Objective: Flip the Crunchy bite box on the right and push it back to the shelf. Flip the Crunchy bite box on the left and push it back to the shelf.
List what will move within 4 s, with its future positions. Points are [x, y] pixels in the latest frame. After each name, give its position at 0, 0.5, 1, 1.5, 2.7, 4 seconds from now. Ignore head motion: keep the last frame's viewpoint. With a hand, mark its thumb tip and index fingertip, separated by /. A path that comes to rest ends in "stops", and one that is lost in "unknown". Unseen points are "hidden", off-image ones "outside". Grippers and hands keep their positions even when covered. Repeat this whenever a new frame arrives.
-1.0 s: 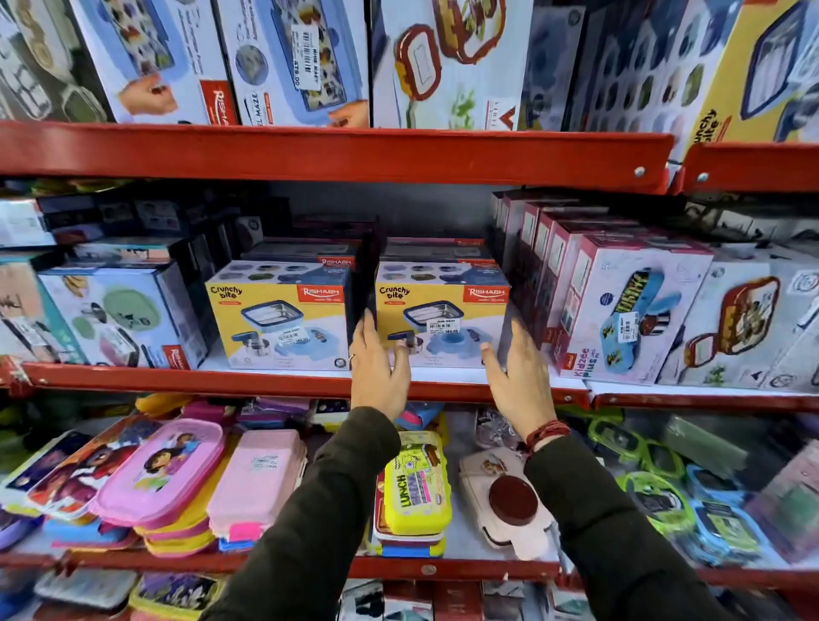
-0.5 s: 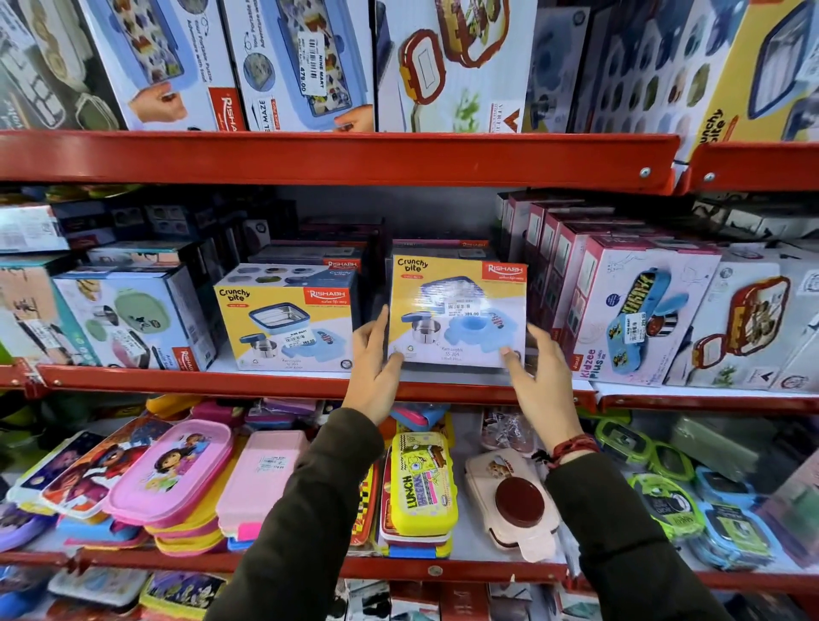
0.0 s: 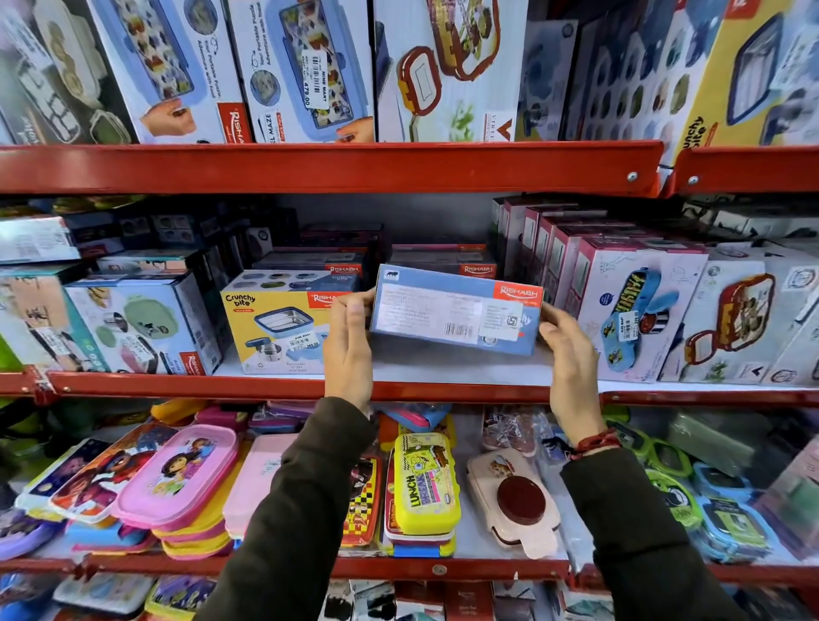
Crunchy bite lunch box carton: [284, 324] [284, 324] [284, 324] [284, 324] [257, 306] [280, 321]
left hand: [355, 301]/[379, 301] [358, 299]/[387, 282] [374, 305]/[396, 302] [364, 327]/[370, 311] [133, 312]/[199, 296] [183, 293]/[237, 291]
right hand: [544, 325]/[529, 303] [548, 335]/[536, 301] [510, 336]/[512, 308] [511, 352]/[519, 312] [371, 318]/[343, 314] [352, 316]/[343, 302]

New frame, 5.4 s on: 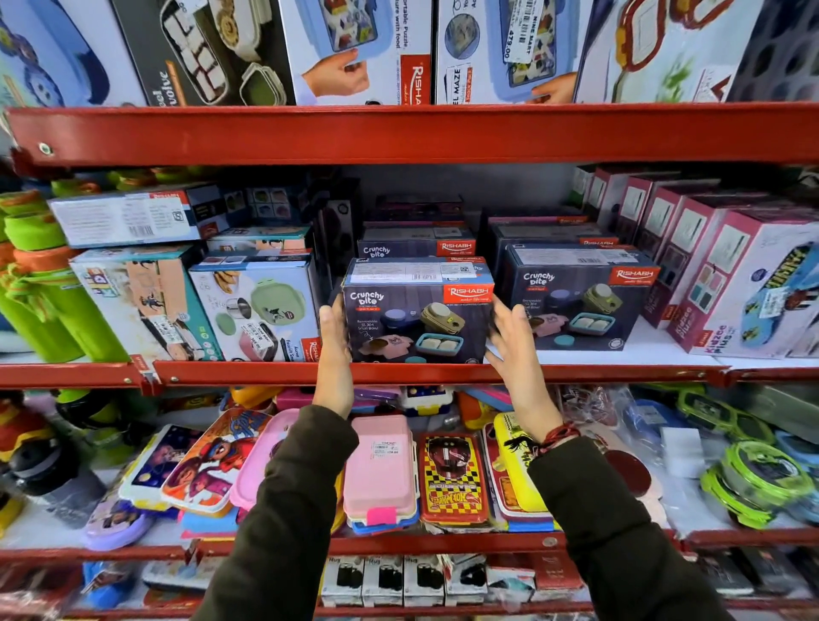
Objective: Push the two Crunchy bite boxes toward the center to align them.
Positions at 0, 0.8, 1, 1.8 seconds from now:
Crunchy bite lunch box carton: [576, 298] [576, 298] [576, 298] [594, 313]
left hand: [320, 310]/[340, 291] [551, 296]/[524, 282] [525, 285]/[506, 284] [524, 320]/[527, 299]
right hand: [515, 309]/[493, 293] [700, 309]/[677, 292] [682, 293]/[652, 286] [699, 314]/[660, 301]

